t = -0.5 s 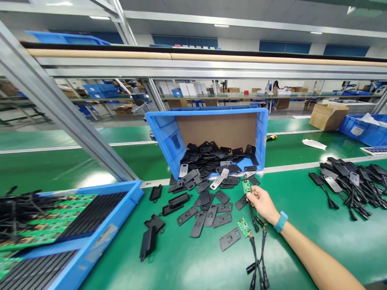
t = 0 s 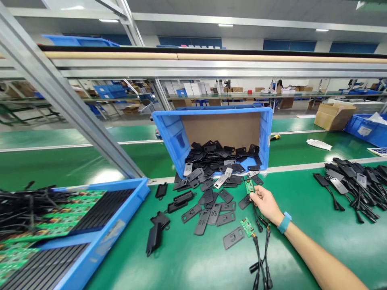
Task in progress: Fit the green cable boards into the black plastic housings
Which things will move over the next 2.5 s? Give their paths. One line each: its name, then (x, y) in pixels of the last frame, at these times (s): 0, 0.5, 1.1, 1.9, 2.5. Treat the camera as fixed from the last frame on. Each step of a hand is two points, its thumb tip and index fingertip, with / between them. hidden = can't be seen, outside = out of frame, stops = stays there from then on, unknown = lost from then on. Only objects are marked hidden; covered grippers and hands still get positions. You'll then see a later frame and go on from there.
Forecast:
green circuit board with black cables: (249, 186) (255, 179) (230, 192) (238, 193) (243, 198)
black plastic housing with loop: (249, 187) (255, 179) (230, 192) (237, 193) (243, 200)
right hand: (250, 193)/(250, 194) (255, 187)/(252, 186) (250, 201)/(243, 190) (249, 198)/(247, 195) (251, 192)/(249, 194)

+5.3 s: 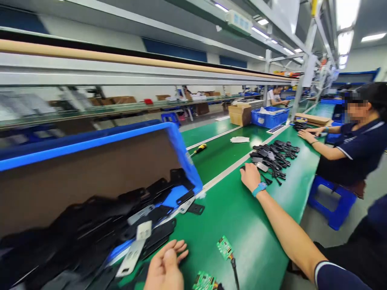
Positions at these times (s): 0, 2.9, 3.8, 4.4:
green circuit board with black cables: (225, 247) (230, 254) (209, 248) (191, 243)
flat black housing cover: hidden (181, 251) (159, 274) outside
right hand: (242, 171)/(244, 167) (219, 259)/(219, 249) (213, 216)/(213, 214) (190, 244)/(183, 247)

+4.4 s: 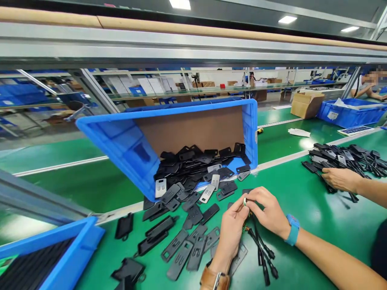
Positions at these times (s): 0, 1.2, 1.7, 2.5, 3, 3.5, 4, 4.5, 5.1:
green circuit board with black cables: (246, 202) (244, 200) (234, 203) (241, 211) (247, 199) (246, 199) (248, 194) (244, 203) (241, 207)
black plastic housing with loop: (161, 228) (161, 228) (161, 228) (161, 228) (161, 228) (197, 217) (233, 206) (236, 207) (239, 209)
left hand: (249, 207)/(247, 193) (246, 204)/(244, 194) (233, 201)/(235, 193) (243, 204)/(250, 211) (206, 205)/(200, 202) (164, 222)/(170, 219) (236, 200)/(239, 199) (241, 202)/(244, 203) (235, 201)/(243, 202)
right hand: (249, 203)/(243, 201) (253, 197)/(254, 202) (257, 175)/(258, 173) (246, 215)/(242, 217) (250, 207)/(249, 208) (249, 207)/(248, 209) (251, 203)/(250, 203) (248, 213)/(246, 213) (247, 214)/(244, 215)

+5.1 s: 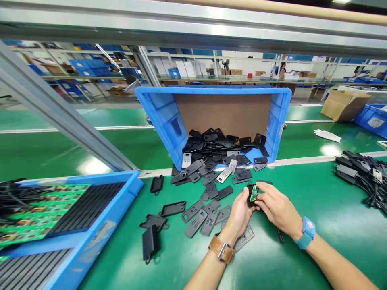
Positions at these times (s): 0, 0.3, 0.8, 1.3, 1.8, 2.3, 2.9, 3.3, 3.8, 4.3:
green circuit board with black cables: (255, 193) (254, 194) (254, 194) (253, 194) (254, 196) (251, 191) (244, 192) (244, 193) (246, 192) (247, 194)
left hand: (250, 186)/(257, 189) (253, 188)/(256, 192) (252, 188)/(257, 193) (252, 189)/(257, 191) (252, 189)/(257, 191) (257, 192)/(259, 189) (248, 187)/(248, 185) (248, 189)/(249, 186) (250, 190)/(250, 186) (252, 191)/(251, 187)
right hand: (260, 201)/(256, 201) (260, 204)/(256, 203) (260, 203)/(254, 201) (259, 205)/(255, 206) (260, 206)/(253, 205) (257, 204)/(252, 203) (252, 204)/(257, 213) (250, 205)/(259, 218) (251, 205)/(260, 217) (254, 206)/(263, 217)

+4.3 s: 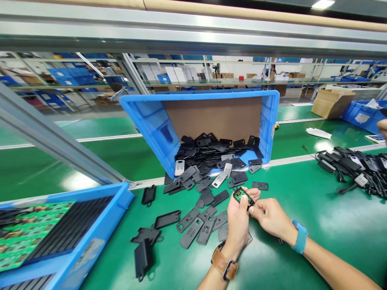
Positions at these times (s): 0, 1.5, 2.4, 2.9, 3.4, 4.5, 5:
black plastic housing with loop: (244, 198) (242, 198) (248, 201) (249, 195) (261, 196) (256, 192) (260, 191)
flat black housing cover: (260, 186) (257, 198) (250, 203) (249, 195) (258, 197) (256, 192) (260, 191)
left hand: (247, 194)/(246, 190) (255, 195)/(250, 191) (254, 196)/(254, 193) (254, 194)/(256, 194) (261, 196)/(258, 189) (263, 199)/(262, 191) (266, 200)/(266, 191)
right hand: (251, 209)/(260, 219) (264, 193)/(258, 193) (254, 214)/(246, 194) (252, 207)/(250, 183) (255, 188)/(252, 191) (256, 195)/(252, 194) (257, 192)/(257, 191)

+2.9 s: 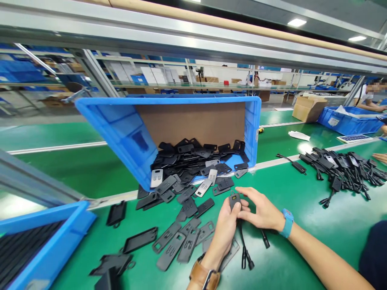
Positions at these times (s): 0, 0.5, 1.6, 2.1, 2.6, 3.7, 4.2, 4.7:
green circuit board with black cables: hidden hidden hidden hidden (237, 214) (238, 199) (242, 201) (242, 200)
black plastic housing with loop: (235, 202) (244, 203) (241, 199) (245, 198) hidden (290, 166) stops
flat black housing cover: (235, 202) (243, 203) (241, 198) (245, 198) hidden (290, 166) stops
left hand: (241, 201)/(243, 200) (248, 202)/(245, 194) (249, 205)/(249, 196) (252, 206)/(253, 197) (227, 202)/(228, 196) (238, 201)/(239, 190) (245, 205)/(243, 193) (245, 205)/(243, 192)
right hand: (239, 215)/(236, 190) (241, 195)/(239, 197) (242, 202)/(239, 201) (243, 198)/(244, 197) unknown

